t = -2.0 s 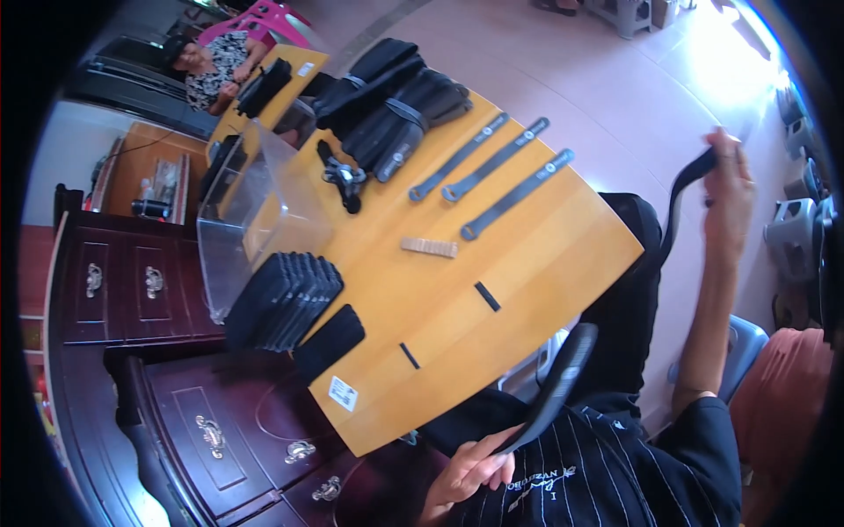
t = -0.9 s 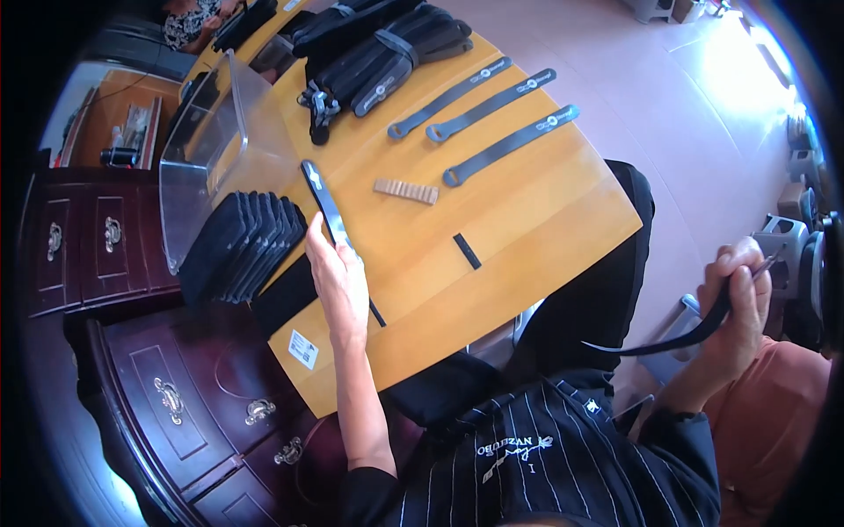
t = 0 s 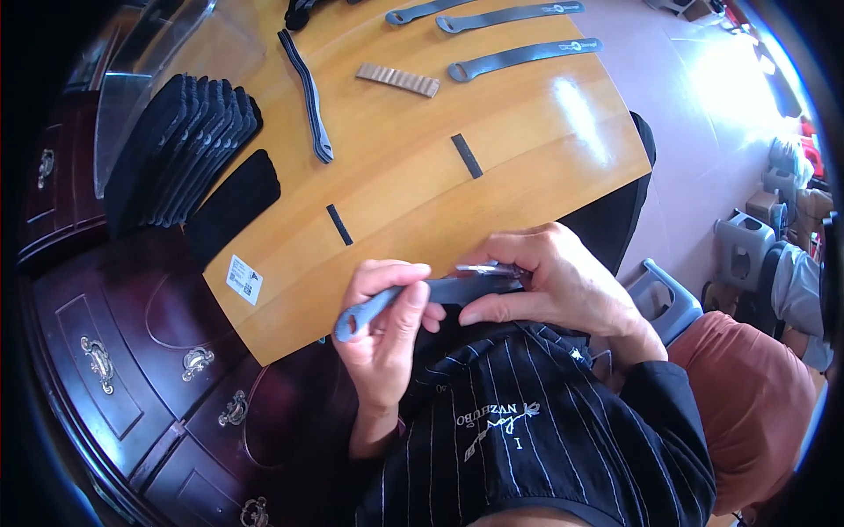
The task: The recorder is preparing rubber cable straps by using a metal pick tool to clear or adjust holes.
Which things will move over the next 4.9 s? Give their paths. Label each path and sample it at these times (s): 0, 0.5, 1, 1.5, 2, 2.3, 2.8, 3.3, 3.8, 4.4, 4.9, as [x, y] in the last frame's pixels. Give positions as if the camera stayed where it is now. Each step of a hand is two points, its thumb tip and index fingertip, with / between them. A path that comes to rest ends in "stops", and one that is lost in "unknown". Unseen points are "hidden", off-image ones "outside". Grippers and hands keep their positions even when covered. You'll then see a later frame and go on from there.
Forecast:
gray cable strap with logo: [438, 290] [430, 212] [409, 187] [403, 174] [405, 172] [397, 178] [402, 175] [401, 171] stops
gray cable strap with logo: [525, 55] [525, 55] [525, 55] [525, 55] [525, 55] [525, 55] [525, 55] [525, 55] [525, 55] [525, 55] [527, 86]
metal pick tool: [493, 271] [550, 160] [531, 126] [522, 113] [529, 110] [501, 124] [501, 122] [508, 112] [474, 130] [505, 58] [546, 66]
left hand: [417, 286]/[414, 272] [344, 251]/[347, 236] [323, 232]/[332, 219] [323, 223]/[314, 215] [334, 214]/[325, 209] [318, 228]/[314, 221] [325, 223]/[318, 218] [328, 218]/[321, 215] [346, 227]/[328, 201] [399, 241]/[365, 185] [479, 205]/[471, 159]
right hand: [476, 322]/[476, 255] [515, 182]/[514, 179] [499, 143]/[502, 150] [484, 131]/[505, 132] [492, 127]/[516, 133] [482, 135]/[506, 137] [484, 133]/[511, 134] [481, 125]/[504, 119] [445, 139]/[477, 140] [490, 84]/[504, 68] [545, 94]/[557, 83]

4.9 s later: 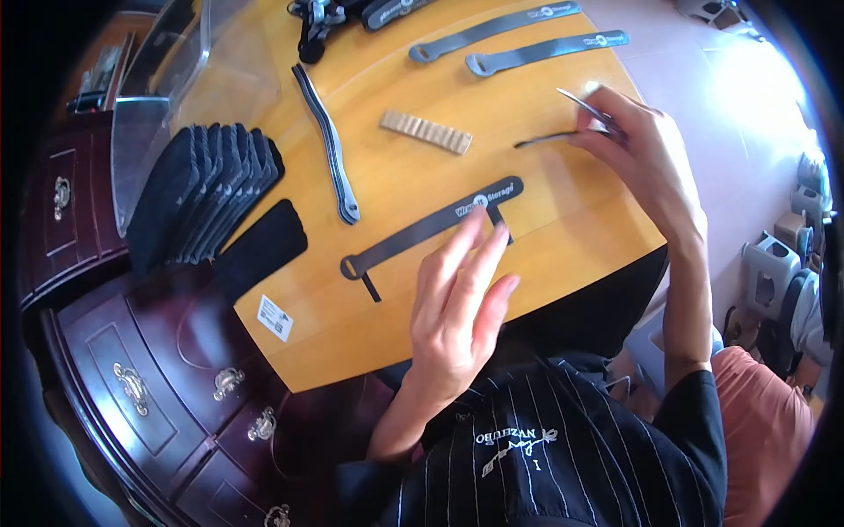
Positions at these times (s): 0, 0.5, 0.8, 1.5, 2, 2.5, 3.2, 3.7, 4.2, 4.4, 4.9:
gray cable strap with logo: [570, 134] [513, 284] [467, 276] [450, 245] [443, 239] stops
metal pick tool: [592, 113] [615, 247] [601, 228] [600, 188] [594, 173] [597, 170] [587, 176] [570, 181] [565, 181] [563, 179] [559, 170]
left hand: [510, 276]/[505, 233] [442, 315]/[453, 301] [389, 308]/[382, 294] [362, 281]/[348, 269] [364, 274]/[348, 265] [366, 273]/[350, 266] [361, 275]/[346, 266] [355, 274]/[343, 267] unknown
right hand: [589, 147]/[602, 134] [585, 263]/[598, 246] [565, 248]/[564, 240] [559, 214]/[567, 206] [556, 196]/[572, 195] [558, 196]/[574, 193] [549, 201]/[559, 194] [532, 203]/[559, 200] [529, 201]/[558, 200] [531, 197]/[559, 198] [534, 191]/[561, 186]

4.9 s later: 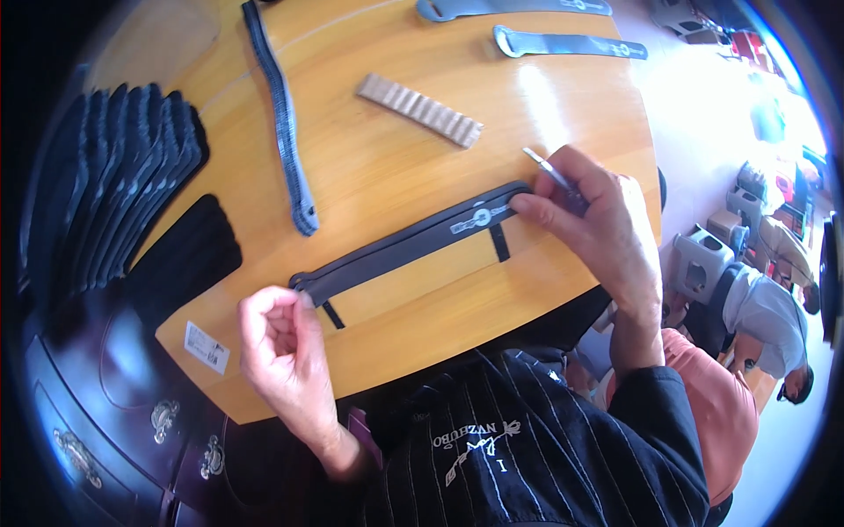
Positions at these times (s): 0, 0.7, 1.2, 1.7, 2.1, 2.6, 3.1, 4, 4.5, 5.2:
gray cable strap with logo: [571, 43] [571, 43] [571, 43] [556, 45] [645, 178] [500, 323] [440, 327] [420, 270] [418, 260] [419, 257]
metal pick tool: [557, 179] [552, 204] [445, 221] [561, 49] [591, 178] [520, 324] [561, 275] [602, 222] [591, 208] [592, 202]
left hand: [304, 296]/[293, 298] [289, 335]/[270, 315] [412, 312]/[370, 254] [334, 242]/[313, 197] [402, 280]/[379, 222] [391, 361]/[391, 335] [317, 375]/[325, 343] [314, 314]/[294, 300] [315, 306]/[296, 298] [318, 303]/[298, 295]
right hand: [526, 200]/[554, 196] [508, 238]/[540, 218] [443, 246]/[458, 211] [562, 63]/[562, 38] [600, 191]/[613, 166] [524, 339]/[524, 313] [534, 301]/[537, 276] [556, 238]/[567, 232] [551, 217]/[562, 216] [551, 213]/[562, 211]

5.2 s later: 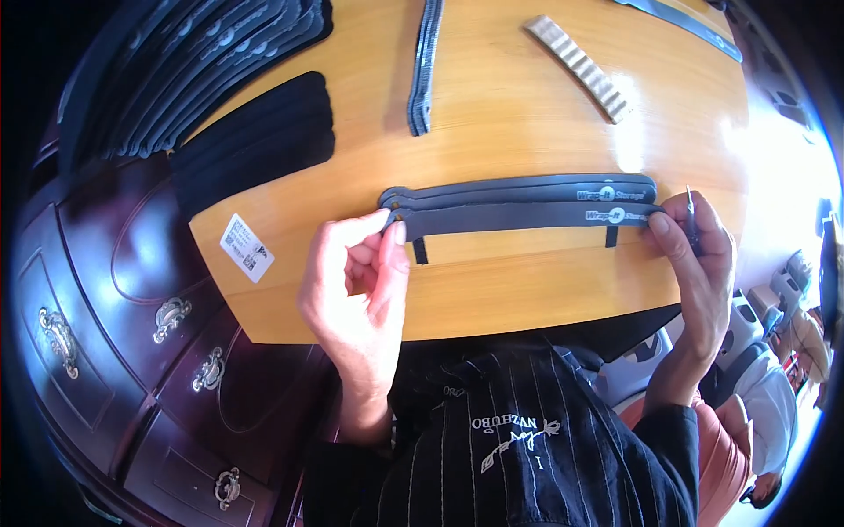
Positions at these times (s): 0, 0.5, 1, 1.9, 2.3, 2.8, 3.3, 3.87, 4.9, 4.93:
gray cable strap with logo: [683, 20] [683, 20] [683, 20] [683, 20] [683, 20] [683, 20] [683, 20] [662, 19] [540, 298] [538, 296]
metal pick tool: [691, 220] [670, 218] [665, 211] [666, 188] [674, 184] [592, 227] [542, 202] [673, 23] [655, 302] [657, 299]
left hand: [400, 231]/[382, 216] [381, 232]/[368, 217] [383, 230]/[368, 219] [393, 225]/[384, 221] [391, 222]/[386, 217] [482, 282]/[479, 219] [497, 275]/[493, 201] [467, 283]/[446, 206] [430, 308]/[426, 288] [431, 307]/[426, 287]
right hand: [655, 217]/[661, 219] [634, 218]/[647, 222] [639, 207]/[655, 223] [639, 203]/[658, 206] [636, 196]/[649, 198] [574, 239]/[605, 232] [533, 211]/[569, 202] [668, 27]/[673, 14] [625, 304]/[637, 296] [628, 301]/[640, 293]

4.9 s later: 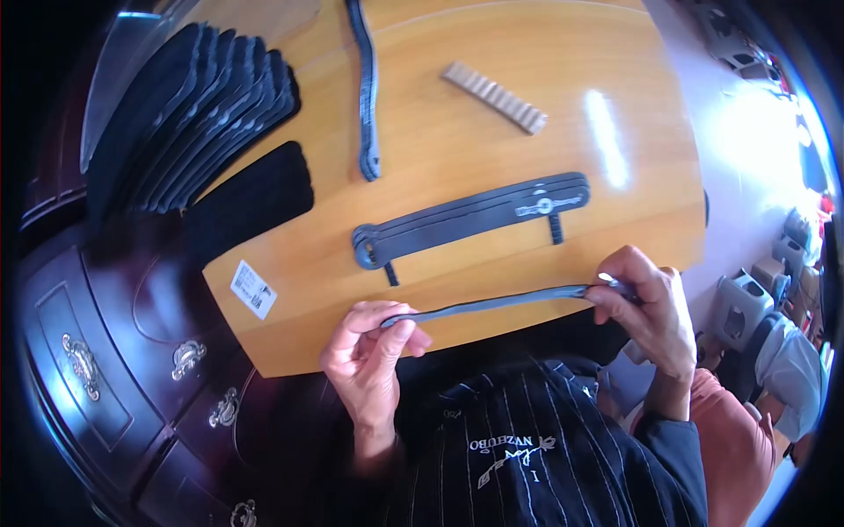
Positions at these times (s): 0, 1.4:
gray cable strap with logo: [494, 302] [480, 244]
metal pick tool: [620, 286] [642, 218]
left hand: [403, 325]/[396, 307] [378, 272]/[359, 260]
right hand: [589, 294]/[601, 284] [602, 233]/[604, 202]

